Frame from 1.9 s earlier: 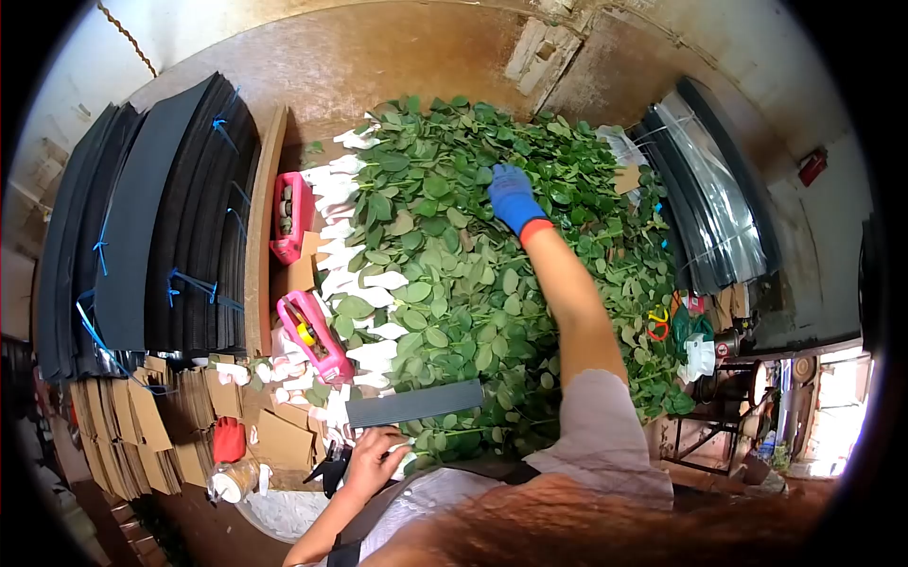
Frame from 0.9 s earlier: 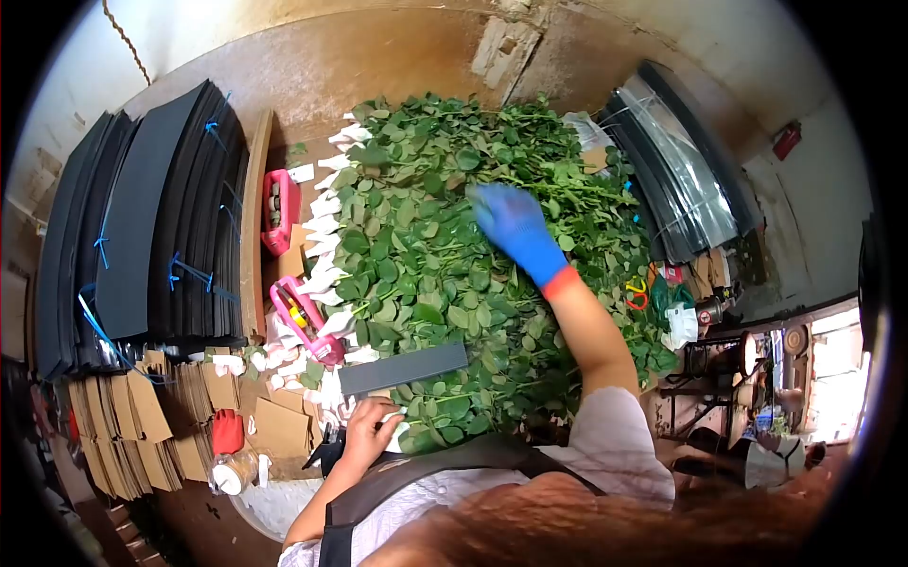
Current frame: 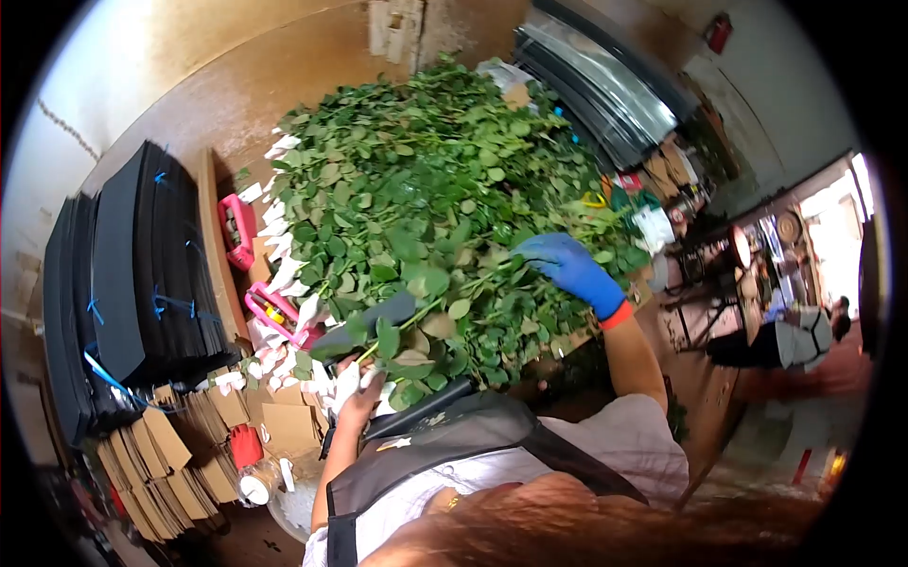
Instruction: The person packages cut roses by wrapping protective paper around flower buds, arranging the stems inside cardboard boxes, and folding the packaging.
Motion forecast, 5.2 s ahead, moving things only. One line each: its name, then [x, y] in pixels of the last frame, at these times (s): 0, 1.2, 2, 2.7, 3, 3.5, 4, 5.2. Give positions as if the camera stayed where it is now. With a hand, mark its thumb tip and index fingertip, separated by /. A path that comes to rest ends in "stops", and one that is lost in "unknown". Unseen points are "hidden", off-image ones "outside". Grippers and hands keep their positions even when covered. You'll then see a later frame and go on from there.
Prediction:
leafy rose with sleeved bud: [475, 283] [467, 328] hidden hidden hidden hidden hidden hidden
white bud sleeve: [346, 386] [369, 373] [368, 381] [349, 371] [342, 377] [323, 396] [303, 407] [354, 415]
white bud sleeve: hidden hidden hidden [369, 377] [369, 377] [369, 377] [326, 385] [359, 408]
left hand: [382, 380]/[363, 359] [385, 376]/[369, 359] [379, 377]/[361, 357] [332, 381]/[339, 382] [350, 371]/[345, 374] [329, 393]/[331, 400] [306, 396]/[321, 399] [367, 406]/[373, 416]
right hand: [536, 264]/[518, 254] [451, 122]/[443, 112] [388, 375]/[379, 359] [386, 348]/[389, 335] [388, 354]/[389, 337] [386, 365]/[385, 342] [392, 365]/[388, 338] [408, 398]/[410, 386]

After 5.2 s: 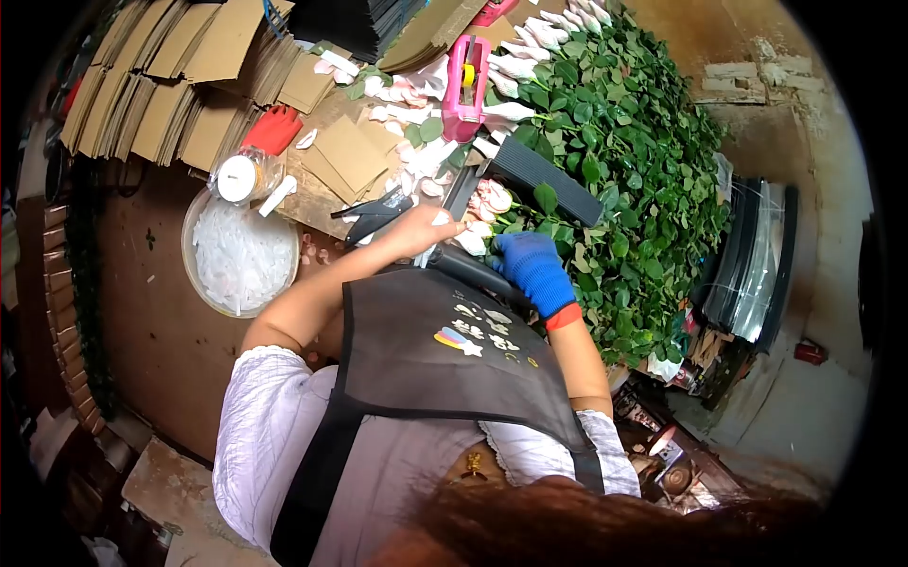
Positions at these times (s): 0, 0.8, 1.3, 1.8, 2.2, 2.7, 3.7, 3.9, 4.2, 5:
left hand: [463, 229]/[449, 240] [317, 233]/[321, 232] [490, 214]/[493, 196] [486, 218]/[481, 205] [486, 216]/[489, 207] [480, 220]/[479, 214] [470, 249]/[469, 189] [471, 250]/[471, 188] [480, 240]/[471, 187] [489, 229]/[480, 201]
right hand: [491, 261]/[501, 254] [493, 225]/[509, 218] [505, 227]/[508, 215] [502, 227]/[505, 215] [498, 227]/[503, 216] [504, 227]/[508, 214] [494, 254]/[501, 243] [491, 242]/[500, 236] [489, 244]/[498, 236] [497, 233]/[505, 218]

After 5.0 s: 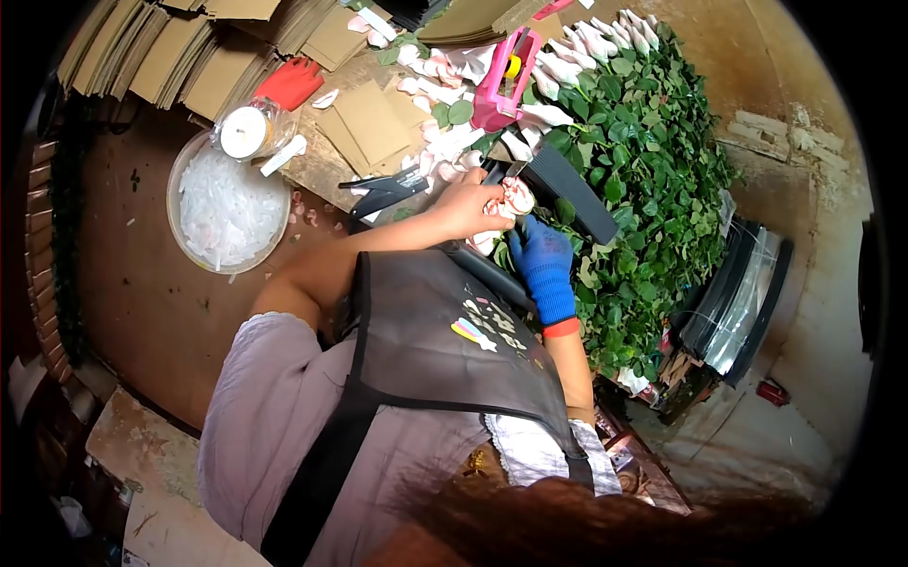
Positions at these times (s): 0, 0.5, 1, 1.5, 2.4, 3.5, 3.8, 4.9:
black corrugated wrapping sheet: [567, 196] [567, 196] [567, 196] [567, 196] [504, 272] [534, 203] [541, 225] [544, 219]
brown cardboard piece: [373, 122] [373, 122] [373, 122] [373, 122] [373, 122] [373, 122] [373, 122] [509, 191]
left hand: [505, 229]/[500, 198] [504, 227]/[500, 187] [512, 210]/[501, 184] [506, 204]/[497, 184] [504, 207]/[494, 183] [513, 240]/[539, 224] [516, 241]/[551, 226] [519, 242]/[554, 227]
right hand: [510, 233]/[521, 219] [525, 212]/[531, 205] [548, 226]/[552, 206] [555, 252]/[560, 231] [541, 349]/[528, 337] [482, 214]/[487, 201] [388, 137]/[403, 83] [536, 232]/[529, 208]

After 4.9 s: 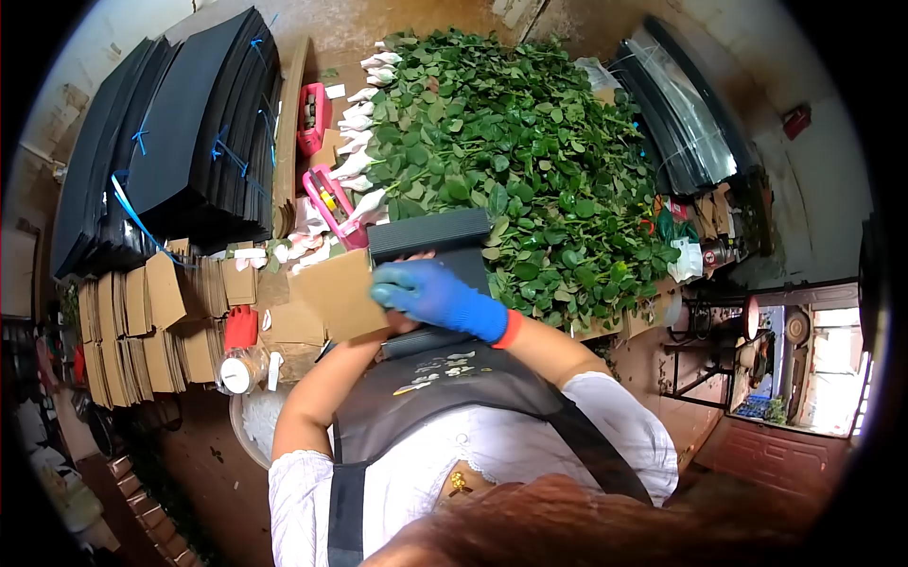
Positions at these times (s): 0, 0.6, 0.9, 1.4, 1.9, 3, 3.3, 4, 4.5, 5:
brown cardboard piece: [342, 293] [333, 296] [345, 296] [413, 292] [416, 292] [420, 288] [434, 274] [442, 244] [445, 226] [456, 222]
small bunch of leafy roses: hidden hidden hidden hidden hidden hidden hidden [471, 193] [487, 169] hidden
left hand: [432, 296]/[441, 263] [432, 302]/[433, 269] [428, 299]/[429, 272] [405, 293]/[413, 282] [400, 295]/[394, 307] [407, 313]/[414, 303] [410, 310]/[415, 300] [419, 308]/[419, 300] [413, 313]/[419, 300] [418, 307]/[419, 298]
right hand: [376, 298]/[369, 286] [362, 291]/[366, 284] [386, 279]/[388, 291] [441, 283]/[443, 290] [440, 283]/[443, 291] [440, 287]/[450, 286] [450, 298]/[458, 294] [504, 200]/[501, 194] [515, 88]/[515, 59] [543, 81]/[536, 65]

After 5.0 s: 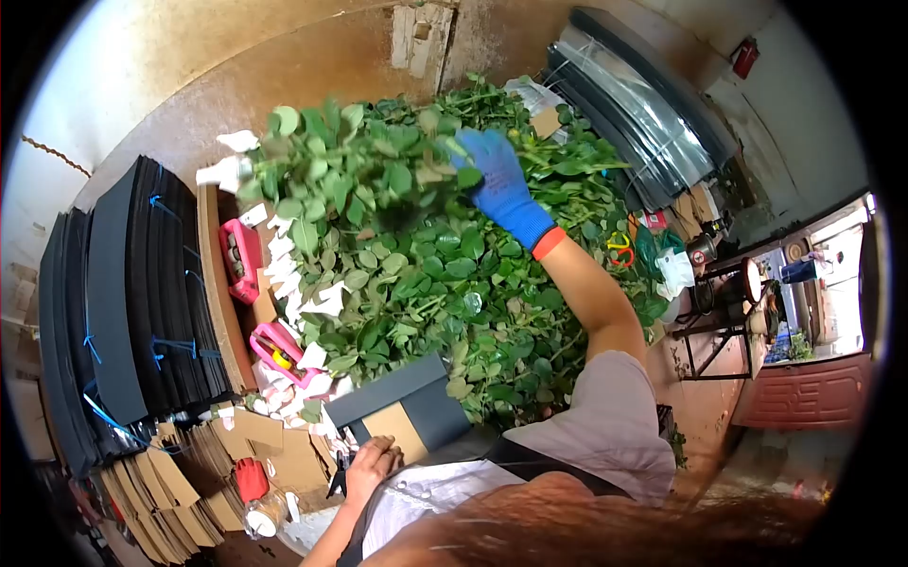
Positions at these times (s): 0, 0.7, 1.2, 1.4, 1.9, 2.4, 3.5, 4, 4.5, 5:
brown cardboard piece: [394, 432] [396, 490] [400, 513] [378, 523] stops
bunch of leafy roses: [404, 163] [439, 285] hidden hidden hidden hidden hidden hidden hidden hidden
leafy rose with sleeved bud: hidden [454, 279] [425, 243] [475, 370] [496, 418] [496, 418] [496, 418] hidden hidden hidden
leafy rose with sleeved bud: hidden hidden hidden hidden [454, 250] [418, 223] [495, 411] [488, 441] [488, 441] hidden
leafy rose with sleeved bud: hidden hidden hidden hidden hidden hidden hidden [423, 304] [395, 356] [484, 398]
left hand: [398, 457]/[396, 450] [398, 460]/[396, 453] [398, 462]/[396, 454] [406, 472]/[385, 439] [406, 475]/[402, 460] [409, 474]/[400, 461] [405, 475]/[392, 442] [394, 462]/[391, 452] [398, 460]/[399, 448] [402, 458]/[389, 433]
right hand: [465, 164]/[449, 146] [491, 294]/[472, 274] [456, 235]/[449, 227] [529, 354]/[516, 357] [463, 241]/[457, 233] [483, 213]/[481, 197] [559, 366]/[557, 355] [451, 300]/[435, 283] [446, 339]/[400, 356] [505, 397]/[495, 383]

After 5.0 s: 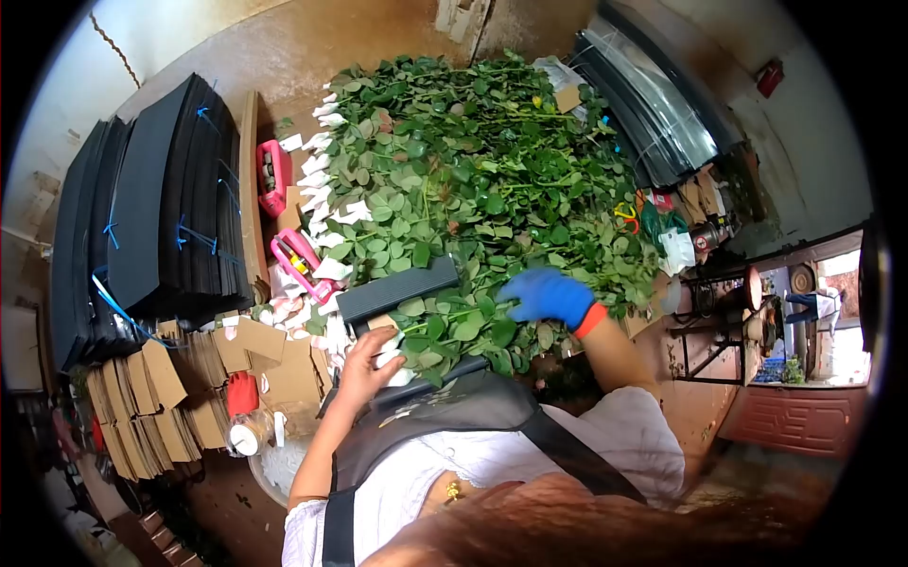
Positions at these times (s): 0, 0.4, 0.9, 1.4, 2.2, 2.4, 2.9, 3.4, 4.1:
small bunch of leafy roses: hidden [487, 179] [482, 142] [497, 264] [493, 281] hidden hidden hidden hidden
leafy rose with sleeved bud: hidden hidden hidden hidden [473, 259] [478, 253] [550, 126] [621, 237] hidden
left hand: [403, 362]/[395, 333] [398, 345]/[391, 334] [397, 345]/[395, 335] [393, 347]/[376, 314] [397, 346]/[388, 316] stops
right hand: [510, 312]/[501, 301] [510, 177]/[497, 173] [580, 136]/[562, 110] [599, 249]/[585, 234] [570, 244]/[566, 215] [506, 256]/[501, 248] [608, 184]/[608, 164] [747, 151]/[756, 158] [453, 151]/[453, 138]

